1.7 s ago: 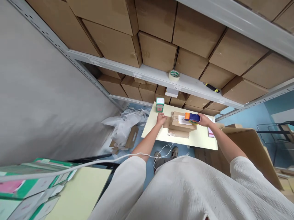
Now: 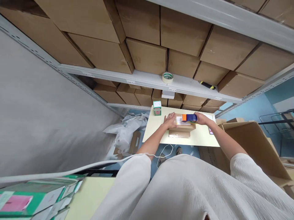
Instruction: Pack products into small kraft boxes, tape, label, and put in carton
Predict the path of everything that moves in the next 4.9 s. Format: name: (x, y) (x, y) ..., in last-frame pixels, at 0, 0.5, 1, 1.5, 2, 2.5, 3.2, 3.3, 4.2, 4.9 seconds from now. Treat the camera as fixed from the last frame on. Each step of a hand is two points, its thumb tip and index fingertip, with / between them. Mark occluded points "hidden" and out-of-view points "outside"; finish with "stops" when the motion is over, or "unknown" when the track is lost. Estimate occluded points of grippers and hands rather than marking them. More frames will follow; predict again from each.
orange and blue tape dispenser: (189, 118) (201, 119) (210, 122) (205, 122) (202, 121) (203, 124) (205, 128) (205, 128) (208, 130) (208, 130)
left hand: (177, 128)/(177, 113) (177, 128)/(176, 114) (177, 128)/(176, 114) (177, 128)/(176, 114) (177, 128)/(177, 114) (177, 128)/(176, 114) (178, 127)/(176, 115) (178, 127)/(176, 116) (177, 126)/(174, 118) (176, 127)/(171, 122)
right hand: (192, 122)/(194, 118) (203, 123)/(204, 120) (213, 126)/(212, 122) (209, 125)/(207, 121) (202, 125)/(201, 121) unknown

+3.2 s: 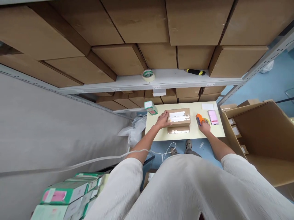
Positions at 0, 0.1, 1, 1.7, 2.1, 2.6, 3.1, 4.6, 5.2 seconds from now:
small kraft box with white label: (179, 119) (178, 119) (177, 119) (178, 117) (178, 118) (177, 112) stops
left hand: (172, 124)/(169, 111) (172, 124)/(169, 112) (171, 123)/(168, 114) (170, 123)/(165, 119) (170, 119)/(166, 112) (167, 115)/(159, 109) (163, 112)/(164, 109) (172, 120)/(170, 105) (168, 122)/(169, 106)
right hand: (199, 125)/(200, 122) (198, 123)/(199, 121) (185, 121)/(187, 112) (190, 119)/(192, 117) (188, 117)/(191, 111) (193, 112)/(194, 108) (192, 110)/(191, 108) (189, 118)/(188, 109) (189, 117)/(189, 109)

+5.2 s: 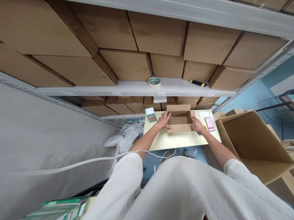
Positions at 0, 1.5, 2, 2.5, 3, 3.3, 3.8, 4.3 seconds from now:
left hand: (171, 129)/(171, 113) outside outside outside outside outside outside outside
right hand: (191, 125)/(190, 117) outside outside outside outside outside outside outside

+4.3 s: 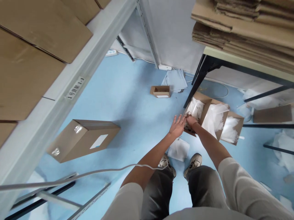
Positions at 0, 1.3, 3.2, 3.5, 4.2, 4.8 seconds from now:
crumpled white packing paper: (192, 113) (224, 122) hidden hidden hidden outside
left hand: (183, 127)/(187, 119) (217, 134)/(223, 106) unknown
right hand: (186, 120)/(184, 118) (232, 127)/(217, 117) unknown

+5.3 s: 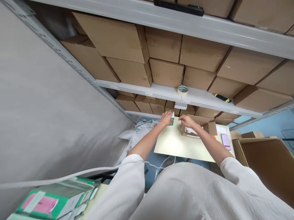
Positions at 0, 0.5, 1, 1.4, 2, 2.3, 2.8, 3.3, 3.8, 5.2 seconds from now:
green and white product box: (171, 118) (170, 121) (172, 109) (189, 113) (198, 125) (198, 125) (198, 129) (198, 129) (198, 129) hidden
left hand: (172, 120)/(174, 113) (171, 122)/(172, 114) (169, 109)/(168, 97) (185, 114)/(187, 102) (189, 129)/(191, 122) (187, 128)/(190, 123) (187, 123)/(189, 119) (182, 123)/(182, 117) (185, 134)/(187, 123) (194, 131)/(195, 127)
right hand: (183, 121)/(178, 121) (182, 121)/(177, 121) (175, 119)/(175, 108) (192, 120)/(193, 109) (206, 130)/(205, 119) (205, 130)/(202, 121) (214, 125)/(211, 122) (214, 124)/(213, 122) (209, 128)/(209, 121) (211, 144)/(214, 144)

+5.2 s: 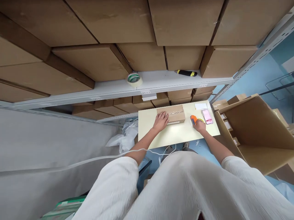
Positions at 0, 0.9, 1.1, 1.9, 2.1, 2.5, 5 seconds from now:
orange and blue tape dispenser: (196, 121) (194, 110) (183, 107) (175, 108) stops
right hand: (193, 125)/(195, 123) (199, 110)/(195, 108) (187, 107)/(183, 105) (176, 113)/(177, 108) (177, 114)/(177, 109) stops

